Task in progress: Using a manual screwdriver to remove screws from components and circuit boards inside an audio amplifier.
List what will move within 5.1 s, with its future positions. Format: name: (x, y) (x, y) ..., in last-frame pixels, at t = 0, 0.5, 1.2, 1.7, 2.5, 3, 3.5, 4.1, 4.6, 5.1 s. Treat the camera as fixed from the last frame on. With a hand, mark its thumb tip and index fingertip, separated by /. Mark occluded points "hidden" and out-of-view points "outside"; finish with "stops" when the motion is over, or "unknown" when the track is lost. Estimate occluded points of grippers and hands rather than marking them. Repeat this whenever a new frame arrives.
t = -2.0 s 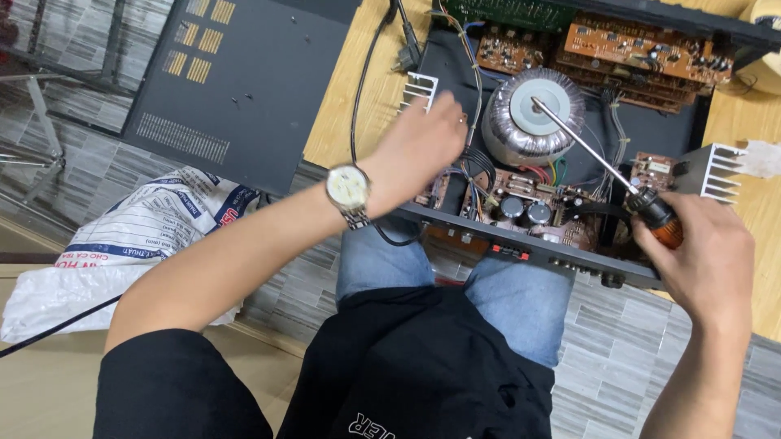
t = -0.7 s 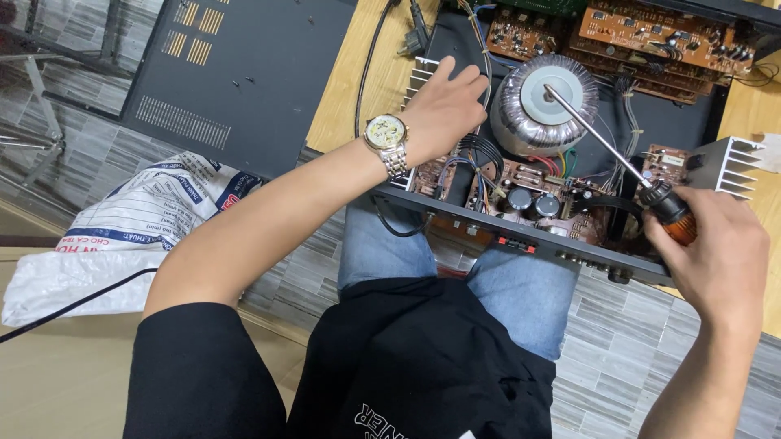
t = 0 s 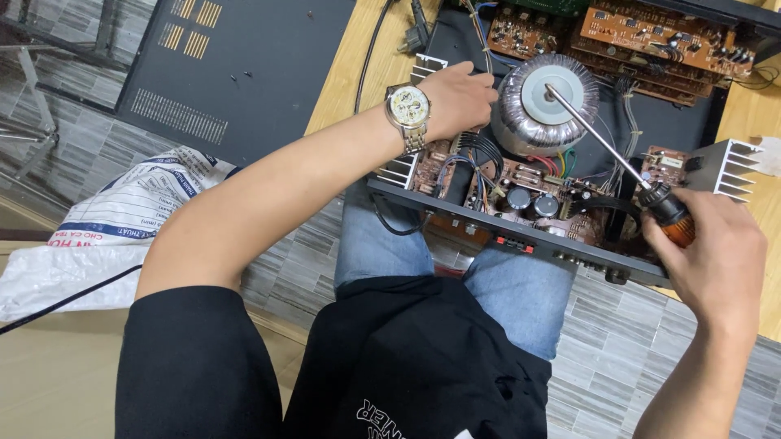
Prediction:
screwdriver with orange and black handle: (646, 187) (645, 188) (616, 225) (624, 265) (583, 331) (551, 299) (552, 296) (553, 292) (554, 290) (537, 267)
left hand: (463, 120)/(465, 125) (450, 76)/(471, 66) (243, 87)/(241, 76) (451, 121)/(443, 113) (475, 117)/(459, 121) (477, 119)/(460, 127) (475, 119)/(459, 130) (470, 120)/(453, 134) (468, 120)/(451, 137) (463, 126)/(453, 133)
right hand: (652, 224)/(675, 196) (652, 225)/(675, 197) (626, 257)/(642, 233) (622, 287)/(632, 269) (603, 360)/(602, 332) (572, 322)/(568, 284) unknown

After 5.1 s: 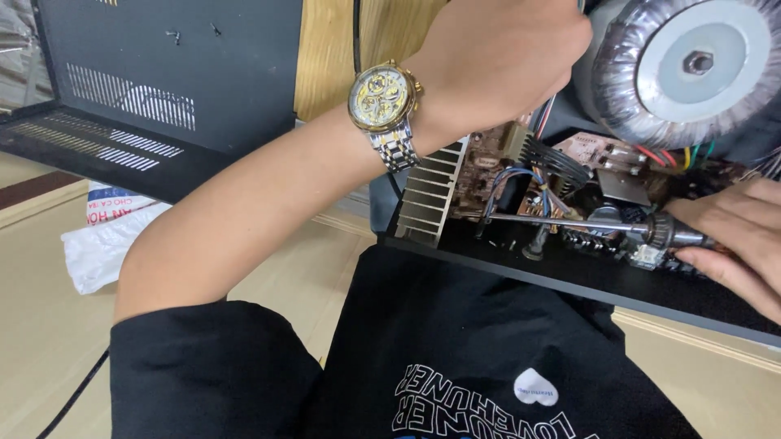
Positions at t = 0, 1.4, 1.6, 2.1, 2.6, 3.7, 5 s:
screwdriver with orange and black handle: (644, 229) (641, 224) (644, 243) (660, 227) (648, 237) (649, 239) (644, 245)
left hand: (554, 48)/(532, 64) (542, 45)/(504, 75) (548, 46)/(515, 55) (537, 41)/(517, 48) (552, 27)/(529, 50) (557, 31)/(534, 45) (556, 31)/(542, 36)
right hand: (690, 257)/(674, 218) (678, 247)/(677, 217) (688, 260)/(689, 228) (696, 252)/(691, 220) (686, 262)/(681, 235) (682, 263)/(679, 239) (665, 271)/(681, 239)

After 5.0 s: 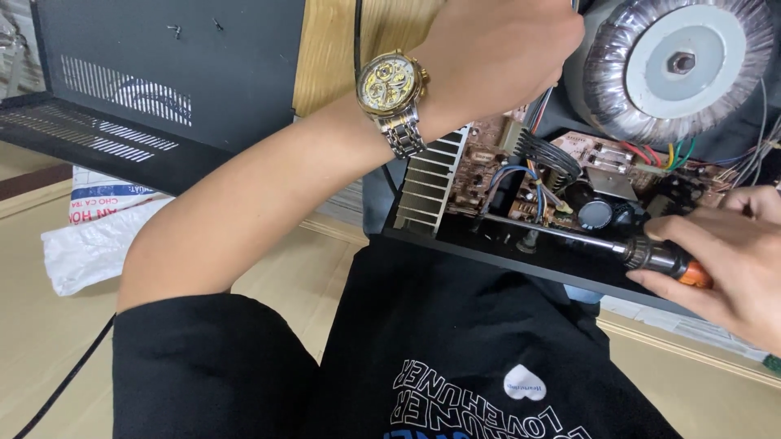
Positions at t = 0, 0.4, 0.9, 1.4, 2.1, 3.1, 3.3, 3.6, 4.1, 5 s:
screwdriver with orange and black handle: (624, 249) (622, 255) (628, 247) (625, 245) (618, 248) (607, 258) (604, 254) (622, 251) (624, 241) (619, 217)
left hand: (546, 39)/(533, 44) (544, 43)/(529, 46) (547, 48)/(530, 47) (547, 48)/(530, 43) (568, 50)/(545, 53) (545, 50)/(526, 54) (541, 48)/(524, 53) (544, 47)/(527, 48) stops
right hand: (644, 274)/(657, 243) (657, 279)/(652, 254) (635, 268)/(650, 224) (650, 277)/(646, 220) (752, 280)/(743, 230) (722, 310)/(729, 273) (716, 311)/(712, 267) (745, 297)/(726, 257) (761, 272)/(736, 233) (752, 244)/(749, 189)

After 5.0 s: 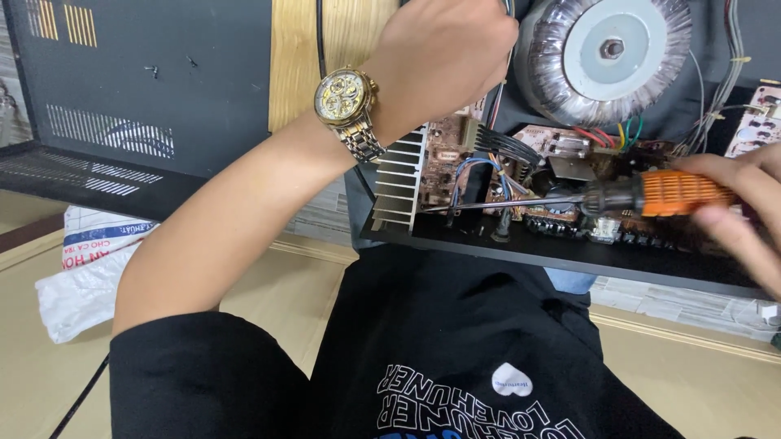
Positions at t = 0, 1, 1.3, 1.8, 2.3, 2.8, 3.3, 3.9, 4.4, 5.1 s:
screwdriver with orange and black handle: (583, 199) (590, 209) (583, 213) (591, 211) (588, 211) (604, 210) (613, 222) (614, 232) (596, 200) (580, 233)
left hand: (490, 42)/(477, 47) (484, 42)/(459, 50) (484, 39)/(457, 47) (479, 23)/(447, 43) (490, 18)/(457, 32) (486, 33)/(459, 44) (498, 51)/(462, 52) (495, 51)/(466, 52) (465, 25)/(438, 20) (469, 74)/(454, 81)
right hand: (703, 210)/(694, 160) (633, 229)/(637, 191) (628, 230)/(629, 197) (633, 229)/(638, 197) (632, 225)/(645, 200) (650, 237)/(661, 204) (662, 252)/(664, 214) (657, 256)/(644, 213) (661, 237)/(651, 189) (612, 253)/(589, 210)

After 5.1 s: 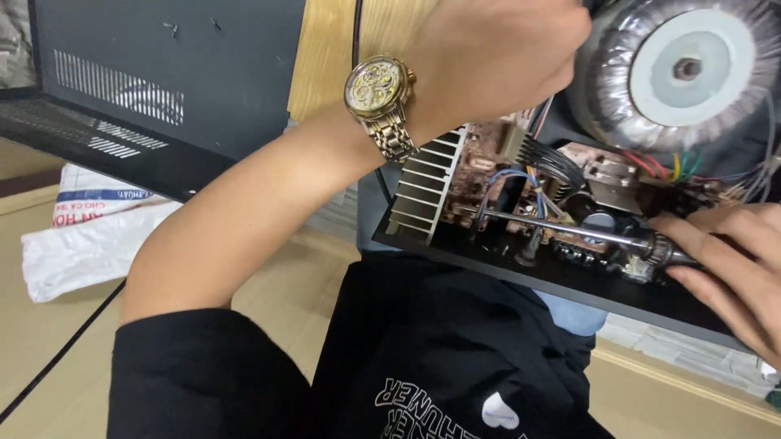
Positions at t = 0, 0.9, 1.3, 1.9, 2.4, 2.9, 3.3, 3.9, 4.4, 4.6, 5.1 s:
screwdriver with orange and black handle: (644, 246) (661, 276) (647, 269) (641, 257) (640, 263) (637, 267) (637, 264) (633, 265) (639, 263) (643, 257) (643, 252)
left hand: (566, 35)/(545, 42) (572, 42)/(558, 61) (572, 45)/(558, 60) (571, 43)/(556, 60) (575, 42)/(564, 55) (579, 50)/(565, 56) (591, 47)/(578, 53) (580, 50)/(561, 52) (582, 57)/(564, 55) (585, 53)/(569, 56) (578, 44)/(561, 57)
right hand: (682, 272)/(660, 220) (694, 302)/(675, 255) (683, 292)/(664, 249) (679, 280)/(657, 242) (669, 278)/(662, 239) (676, 288)/(676, 259) (664, 293)/(684, 249) (682, 281)/(680, 263) (688, 274)/(682, 257) (692, 267)/(681, 257) (691, 261)/(676, 255)

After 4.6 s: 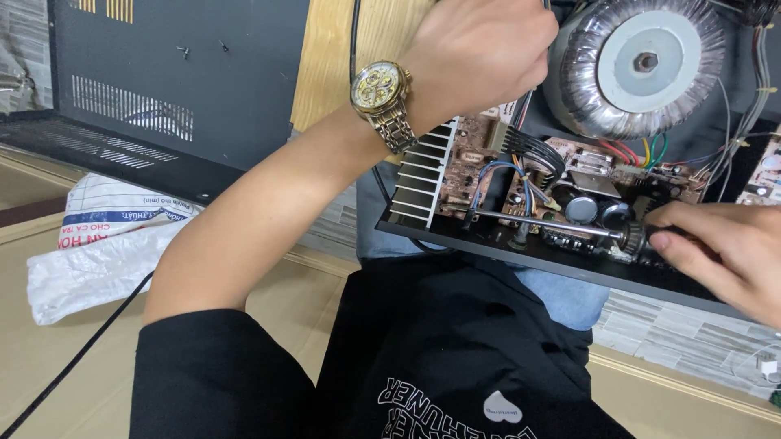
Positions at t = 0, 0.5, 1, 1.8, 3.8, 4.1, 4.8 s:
screwdriver with orange and black handle: (620, 235) (620, 231) (621, 226) (620, 218) hidden (635, 309) (602, 283)
left hand: (545, 40)/(531, 43) (538, 32)/(524, 44) (547, 28)/(532, 40) (538, 36)/(521, 46) (505, 105)/(519, 99) (485, 85)/(485, 93) (511, 66)/(488, 77)
right hand: (664, 241)/(655, 233) (663, 235)/(650, 232) (664, 227)/(650, 225) (663, 217)/(648, 212) unknown

